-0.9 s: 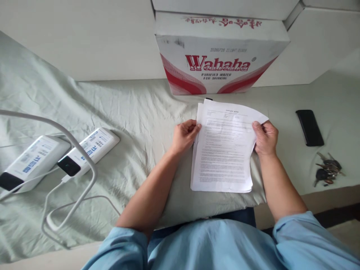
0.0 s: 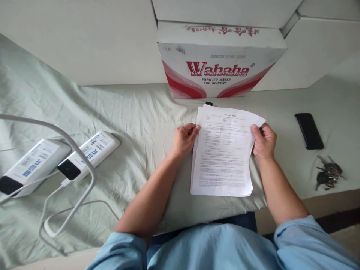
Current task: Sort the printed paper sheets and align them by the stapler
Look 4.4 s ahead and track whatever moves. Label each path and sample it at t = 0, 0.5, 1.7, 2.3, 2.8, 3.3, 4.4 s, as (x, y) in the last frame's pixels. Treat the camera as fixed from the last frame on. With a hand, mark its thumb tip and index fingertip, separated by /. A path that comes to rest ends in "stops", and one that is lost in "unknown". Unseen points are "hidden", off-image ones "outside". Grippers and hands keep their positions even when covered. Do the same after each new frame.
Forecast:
stack of printed paper sheets: (223, 151) (224, 151) (223, 152) (222, 155) (220, 152) (220, 165) (220, 176)
left hand: (203, 125)/(198, 133) (203, 124)/(197, 134) (201, 124)/(197, 135) (202, 125)/(197, 135) (198, 124)/(194, 135) (204, 125)/(194, 137) (215, 140)/(203, 144)
right hand: (252, 125)/(252, 127) (253, 125)/(256, 128) (253, 127)/(256, 128) (251, 128)/(254, 130) (248, 127)/(253, 120) (242, 132)/(243, 131) (215, 133)/(211, 126)

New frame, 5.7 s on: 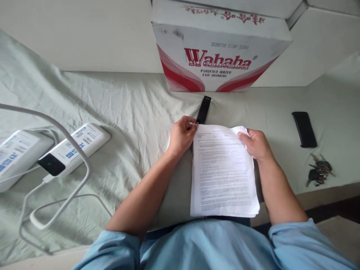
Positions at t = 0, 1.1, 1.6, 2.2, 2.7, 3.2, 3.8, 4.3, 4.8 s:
stack of printed paper sheets: (223, 171) (216, 161) (217, 164) (225, 164) (223, 165) (222, 166) (223, 166) (226, 164) (226, 164)
left hand: (197, 126)/(196, 125) (199, 133)/(196, 135) (186, 123)/(191, 122) (198, 129)/(200, 131) (199, 129)/(199, 132) stops
right hand: (237, 133)/(238, 140) (242, 129)/(243, 137) (239, 131)/(238, 135) (246, 128)/(245, 132) (244, 134)/(244, 135) (243, 134)/(244, 136) (243, 134)/(243, 133) (246, 130)/(248, 132) (245, 131)/(248, 133)

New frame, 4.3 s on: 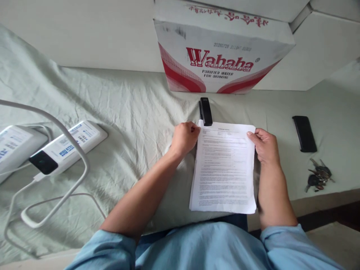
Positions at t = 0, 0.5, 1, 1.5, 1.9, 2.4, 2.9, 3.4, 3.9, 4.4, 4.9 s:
stack of printed paper sheets: (225, 167) (225, 167) (227, 167) (228, 168) (228, 168) (227, 167) (223, 158) (223, 160) (222, 159) (222, 154) (224, 153)
left hand: (197, 129)/(199, 134) (198, 128)/(197, 135) (198, 130)/(199, 135) (195, 128)/(211, 122) (196, 127)/(211, 124) (190, 111)/(194, 128) (200, 123)/(190, 129) (194, 125)/(192, 128) (200, 123)/(193, 127) (194, 116)/(188, 126) (197, 124)/(189, 132)
right hand: (246, 133)/(249, 135) (245, 133)/(248, 135) (247, 132)/(249, 134) (247, 132)/(250, 134) (246, 133)/(248, 136) (251, 131)/(252, 133) (251, 130)/(256, 129) (253, 131)/(255, 134) (252, 131)/(254, 134) (249, 130)/(252, 129) (253, 129)/(255, 131)

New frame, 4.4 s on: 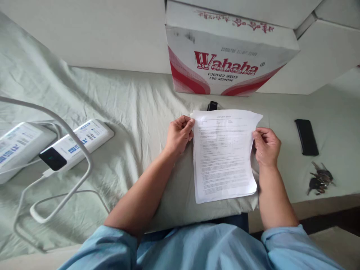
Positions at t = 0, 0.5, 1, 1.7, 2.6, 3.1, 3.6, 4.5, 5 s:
stack of printed paper sheets: (225, 155) (227, 154) (227, 145) (229, 146) (226, 157) (223, 159) (220, 174) (231, 174) (227, 174)
left hand: (199, 118)/(193, 126) (202, 125)/(193, 132) (200, 120)/(193, 129) (195, 125)/(192, 130) (205, 128)/(193, 136) (204, 123)/(192, 133) (202, 131)/(201, 134) (200, 132)/(203, 132) (198, 130)/(201, 132)
right hand: (252, 132)/(255, 132) (256, 132)/(257, 133) (252, 134)/(253, 134) (253, 135)/(255, 138) (251, 134)/(256, 121) (249, 138)/(251, 139) (249, 136)/(251, 127) (234, 127)/(232, 128) (238, 130)/(237, 130)

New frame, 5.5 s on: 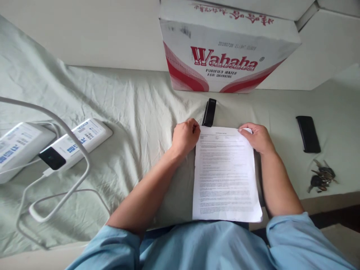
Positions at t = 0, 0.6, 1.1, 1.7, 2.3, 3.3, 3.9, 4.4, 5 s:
stack of printed paper sheets: (226, 173) (229, 172) (232, 169) (233, 166) (220, 146) (225, 148) stops
black stapler: (209, 113) (213, 113) (211, 114) (214, 100) stops
left hand: (195, 128)/(199, 129) (195, 129)/(205, 115) (202, 130)/(211, 126) (193, 113)/(199, 129) (200, 118)/(190, 128) (204, 122)/(195, 129) (197, 118)/(193, 129) (198, 120)/(194, 128) (199, 123)/(195, 128)
right hand: (239, 130)/(238, 132) (242, 129)/(242, 131) (245, 125)/(245, 126) (256, 128)/(258, 129) (245, 129)/(247, 127) (252, 127)/(253, 124) (253, 128)/(255, 129) stops

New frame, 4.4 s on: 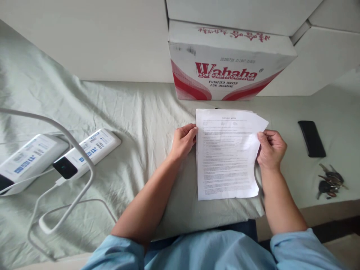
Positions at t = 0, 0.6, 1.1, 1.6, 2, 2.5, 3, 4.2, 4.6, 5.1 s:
stack of printed paper sheets: (228, 154) (228, 154) (227, 154) (226, 155) (231, 172) (230, 183) (234, 182) (235, 176) (237, 180) (248, 168)
black stapler: (217, 108) (217, 108) (217, 108) (217, 108) (217, 108) (217, 108) (216, 122) stops
left hand: (203, 127)/(199, 135) (204, 130)/(199, 135) (204, 130)/(197, 137) (205, 130)/(196, 138) (206, 126)/(203, 135) (207, 138)/(209, 142) (204, 137)/(207, 128) (201, 138)/(216, 131) (200, 135)/(212, 125) (203, 127)/(204, 132)
right hand: (258, 132)/(260, 134) (257, 132)/(260, 133) (257, 131)/(259, 133) (254, 131)/(255, 124) (247, 137)/(245, 138) (246, 137)/(253, 148) (251, 137)/(255, 147) (255, 136)/(259, 145) (251, 141)/(251, 146) (282, 135)/(281, 142)

